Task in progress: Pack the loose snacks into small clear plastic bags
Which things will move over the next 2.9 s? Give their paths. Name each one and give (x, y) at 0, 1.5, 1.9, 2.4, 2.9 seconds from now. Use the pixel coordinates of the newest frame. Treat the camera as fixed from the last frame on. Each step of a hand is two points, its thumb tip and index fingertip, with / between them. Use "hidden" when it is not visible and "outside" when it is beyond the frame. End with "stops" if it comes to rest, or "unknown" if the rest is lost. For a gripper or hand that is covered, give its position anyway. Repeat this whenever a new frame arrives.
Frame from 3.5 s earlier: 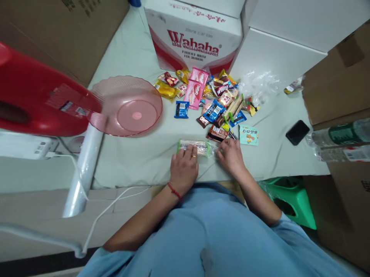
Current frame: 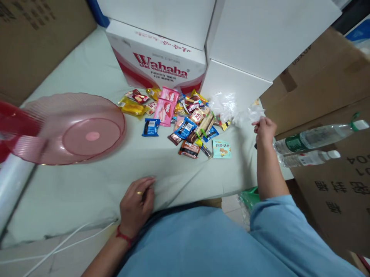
clear plastic bag: (250, 116) (183, 172) (170, 162) (180, 167) (173, 174)
left hand: (151, 186)/(156, 182) (171, 172)/(172, 176) (148, 175)/(146, 179) (155, 173)/(158, 176) (161, 182)/(157, 166)
right hand: (254, 116)/(256, 123) (192, 165)/(194, 161) (191, 167)/(192, 165) (197, 164)/(200, 162) (199, 169)/(200, 168)

